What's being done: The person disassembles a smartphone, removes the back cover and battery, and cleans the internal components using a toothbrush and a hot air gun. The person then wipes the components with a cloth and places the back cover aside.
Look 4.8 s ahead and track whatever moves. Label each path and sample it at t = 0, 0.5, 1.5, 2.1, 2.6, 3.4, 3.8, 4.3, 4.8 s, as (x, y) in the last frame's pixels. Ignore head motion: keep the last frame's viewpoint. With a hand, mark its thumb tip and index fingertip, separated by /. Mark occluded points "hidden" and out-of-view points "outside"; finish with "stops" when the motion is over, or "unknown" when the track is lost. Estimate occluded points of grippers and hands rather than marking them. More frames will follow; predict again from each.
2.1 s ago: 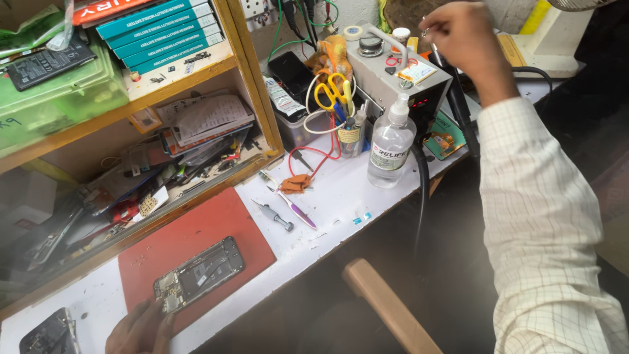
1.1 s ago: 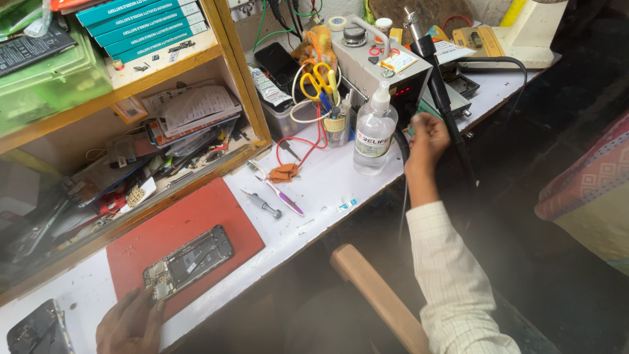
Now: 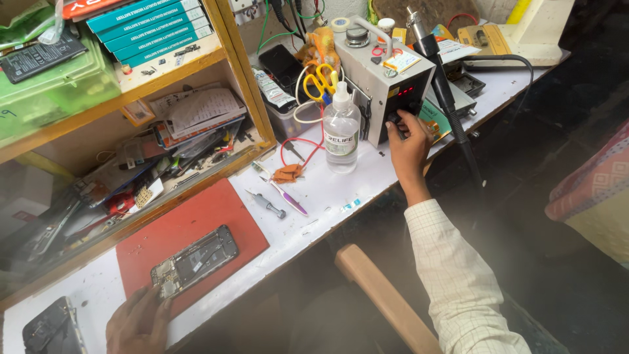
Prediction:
opened smartphone body: (195, 263) (195, 263) (195, 262) (192, 261) (186, 263) (142, 299) (132, 313) stops
black hot air gun: (436, 71) (436, 71) (436, 71) (444, 55) (404, 191) outside outside outside outside
left hand: (167, 302)/(153, 289) (166, 304)/(153, 289) (169, 302)/(155, 288) (168, 301)/(155, 287) (182, 301)/(145, 271) (173, 308)/(140, 277) (169, 321)/(131, 286) (176, 318)/(136, 285) (174, 320)/(136, 285)
right hand: (387, 125)/(397, 112) (412, 118)/(428, 104) (430, 104)/(428, 106) (475, 83)/(451, 82) (487, 168)/(459, 163) (198, 329)/(196, 302) (173, 336)/(172, 309) (180, 334)/(176, 308) (177, 328)/(177, 301)

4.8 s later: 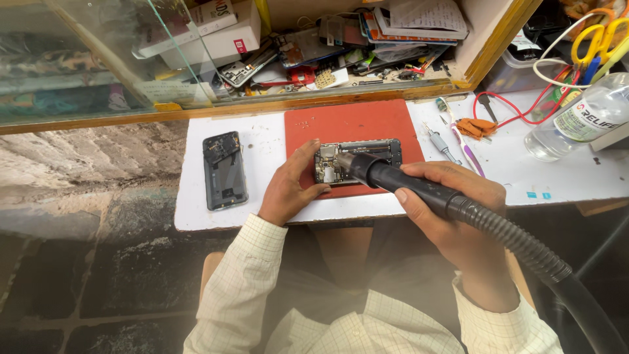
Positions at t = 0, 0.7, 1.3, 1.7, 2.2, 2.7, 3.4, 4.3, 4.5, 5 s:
black hot air gun: (405, 183) (408, 200) (396, 187) (411, 194) (391, 177) (401, 170) (401, 184) (380, 161) (382, 163) (391, 161)
left hand: (329, 190)/(318, 142) (327, 190)/(316, 141) (329, 190)/(314, 138) (329, 190)/(314, 138) (329, 189)/(314, 138) (329, 191)/(313, 137) (315, 183)/(308, 138) (304, 179)/(306, 137) stops
right hand: (402, 193)/(408, 169) (406, 204)/(409, 183) (395, 195)/(399, 170) (405, 199)/(410, 178) (389, 183)/(395, 161) (396, 177)/(403, 157) (399, 190)/(401, 171) (377, 164)/(383, 148) (378, 167)/(383, 151) (386, 167)/(391, 150)

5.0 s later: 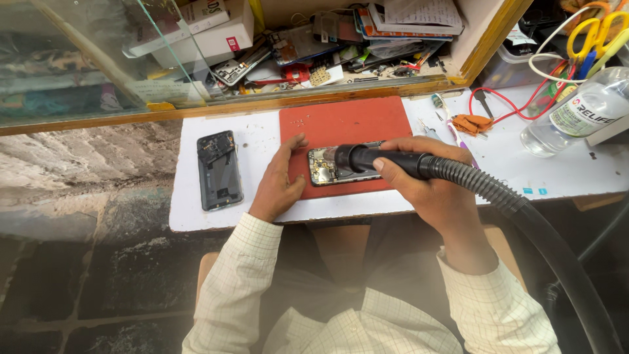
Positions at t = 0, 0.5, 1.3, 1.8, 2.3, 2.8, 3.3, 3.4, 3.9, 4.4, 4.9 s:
black hot air gun: (385, 160) (456, 177) (393, 169) (385, 175) (382, 160) (392, 162) (383, 171) (389, 182) (407, 172) (381, 147) (388, 158)
right hand: (380, 166)/(385, 149) (448, 178)/(454, 162) (388, 171)/(394, 155) (379, 179)/(383, 163) (381, 165)/(385, 149) (388, 164)/(393, 150) (379, 174)/(381, 159) (388, 187)/(388, 170) (404, 178)/(407, 162) (376, 148)/(379, 137) (383, 161)/(388, 148)

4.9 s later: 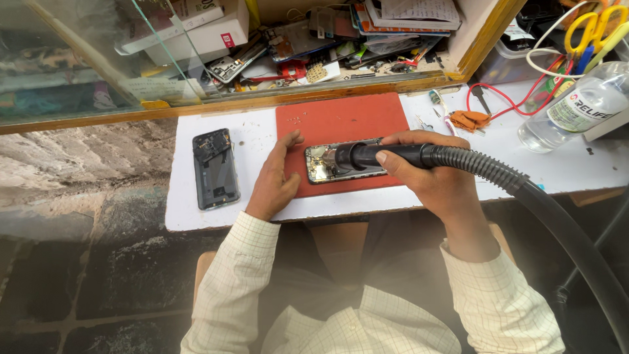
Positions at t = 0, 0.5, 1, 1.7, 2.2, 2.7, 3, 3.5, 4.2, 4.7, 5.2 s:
opened smartphone body: (348, 161) (348, 161) (348, 161) (348, 161) (348, 161) (352, 159) (349, 158) (348, 156) (355, 135) stops
black hot air gun: (386, 155) (570, 163) outside outside hidden hidden hidden hidden hidden hidden hidden
left hand: (290, 177)/(294, 133) (290, 176)/(293, 135) (292, 174)/(294, 132) (290, 175)/(294, 133) (299, 178)/(303, 135) (323, 185)/(310, 138) (319, 179)/(309, 138) (315, 171)/(306, 136) (340, 157)/(321, 111) (316, 181)/(309, 164) (314, 185)/(308, 173)
right hand: (381, 158)/(386, 145) (608, 182)/(596, 160) outside outside unknown

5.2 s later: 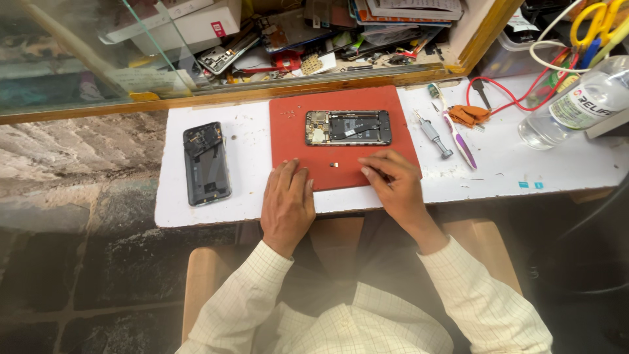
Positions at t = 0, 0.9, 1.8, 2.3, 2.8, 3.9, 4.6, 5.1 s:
purple and white toothbrush: (453, 129) (479, 91) hidden hidden hidden (373, 187) (383, 174) (381, 160)
left hand: (309, 181)/(303, 169) (339, 169)/(328, 167) (332, 170)/(330, 164) (331, 169)/(327, 163) (328, 169)/(327, 165) (333, 181)/(332, 166) (330, 187)/(333, 164) (330, 187)/(333, 164)
right hand: (367, 169)/(364, 159) (466, 81)/(471, 66) outside outside unknown

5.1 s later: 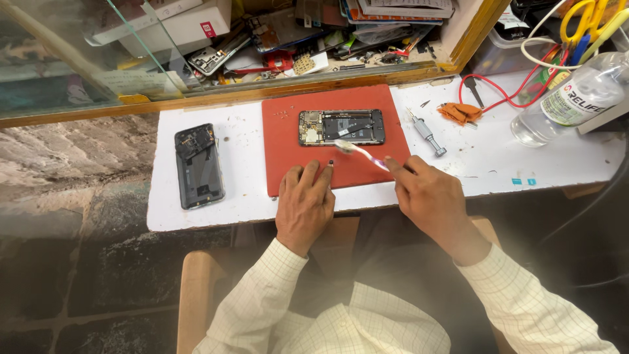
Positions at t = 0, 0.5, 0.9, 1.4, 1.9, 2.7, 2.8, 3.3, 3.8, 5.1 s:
purple and white toothbrush: (375, 161) (390, 158) (401, 177) (385, 181) (358, 183) (364, 190) (364, 189) (357, 184) (452, 126) (367, 184)
left hand: (325, 189)/(327, 166) (324, 184)/(327, 168) (332, 164)/(335, 159) (326, 170)/(326, 165) stops
right hand: (396, 185)/(383, 166) (413, 180)/(401, 161) (422, 198)/(414, 177) (405, 202)/(398, 183) (378, 211)/(370, 189) (380, 210)/(370, 189) (380, 211)/(370, 189) (380, 208)/(369, 186) (459, 143)/(459, 130) (376, 213)/(370, 189)

